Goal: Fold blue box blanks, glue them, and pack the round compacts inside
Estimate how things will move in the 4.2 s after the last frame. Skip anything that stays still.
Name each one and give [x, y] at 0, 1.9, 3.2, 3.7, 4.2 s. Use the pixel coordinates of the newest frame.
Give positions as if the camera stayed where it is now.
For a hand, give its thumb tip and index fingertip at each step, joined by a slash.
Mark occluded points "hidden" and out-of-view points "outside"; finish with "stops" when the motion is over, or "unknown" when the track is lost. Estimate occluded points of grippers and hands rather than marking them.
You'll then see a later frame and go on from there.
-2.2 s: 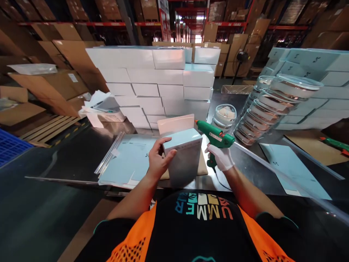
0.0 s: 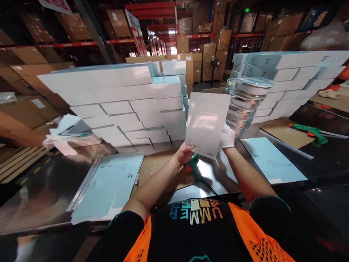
light blue carton: [206, 125] [166, 168] [161, 168] stops
left hand: [195, 147]/[199, 138] [160, 173]/[162, 169] [150, 166]/[147, 158] [161, 168]/[155, 159] [148, 165]/[148, 159]
right hand: [215, 127]/[217, 130] [177, 156]/[173, 153] unknown

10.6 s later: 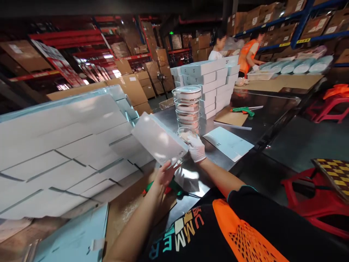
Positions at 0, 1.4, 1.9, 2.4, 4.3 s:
green hot glue gun: [170, 186] [170, 186] [170, 186] [158, 183] [163, 186]
light blue carton: [159, 140] [147, 198] [126, 220] [107, 226] [127, 209]
round clear compact: [186, 135] [120, 194] hidden hidden hidden
left hand: [170, 161]/[171, 159] [142, 225]/[132, 211] [124, 227]/[119, 226] [103, 236]/[92, 228] [107, 216]/[106, 208]
right hand: [185, 142]/[183, 144] [129, 174]/[122, 163] [130, 208]/[130, 194] [161, 187]/[165, 181] [145, 179]/[149, 173]

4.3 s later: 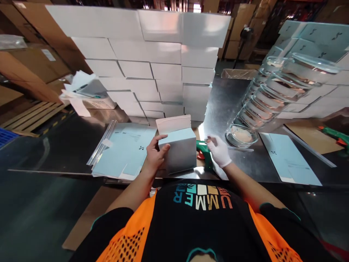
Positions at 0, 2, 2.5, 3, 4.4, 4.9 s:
green hot glue gun: [204, 151] [204, 151] [204, 151] [204, 151] [234, 129] [218, 140]
light blue carton: [179, 148] hidden [208, 112] stops
light blue carton: hidden [131, 149] [151, 123] [179, 141] [173, 149] [181, 147]
left hand: [169, 143]/[165, 136] [132, 139]/[121, 139] [142, 130]/[142, 127] [177, 144]/[152, 122] [160, 143]/[154, 131] [181, 147]/[172, 135]

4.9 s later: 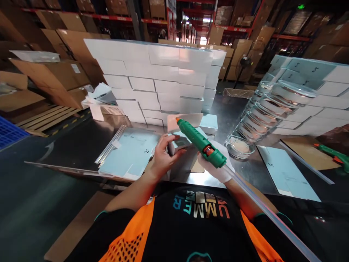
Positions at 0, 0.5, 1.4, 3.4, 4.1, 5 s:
green hot glue gun: [217, 147] [208, 154] [213, 160] [213, 160] [213, 160] [206, 146]
light blue carton: [184, 149] [182, 153] [182, 155] hidden [186, 150] [134, 140]
round clear compact: [240, 147] [240, 147] [240, 147] [195, 145] hidden hidden
left hand: [184, 149]/[177, 139] [171, 139]/[169, 133] [181, 146]/[181, 143] unknown

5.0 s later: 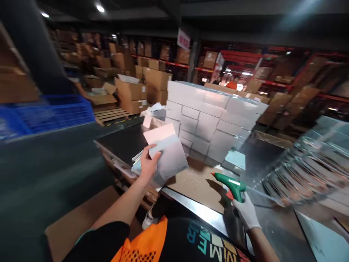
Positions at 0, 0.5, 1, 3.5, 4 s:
green hot glue gun: [232, 186] [234, 187] hidden [228, 194] hidden
light blue carton: [166, 153] [205, 182] [204, 181] [240, 156] [240, 156]
light blue carton: [137, 166] [137, 166] [137, 166] hidden [194, 163]
left hand: [160, 150]/[155, 145] [207, 177]/[201, 166] [207, 179]/[201, 169] unknown

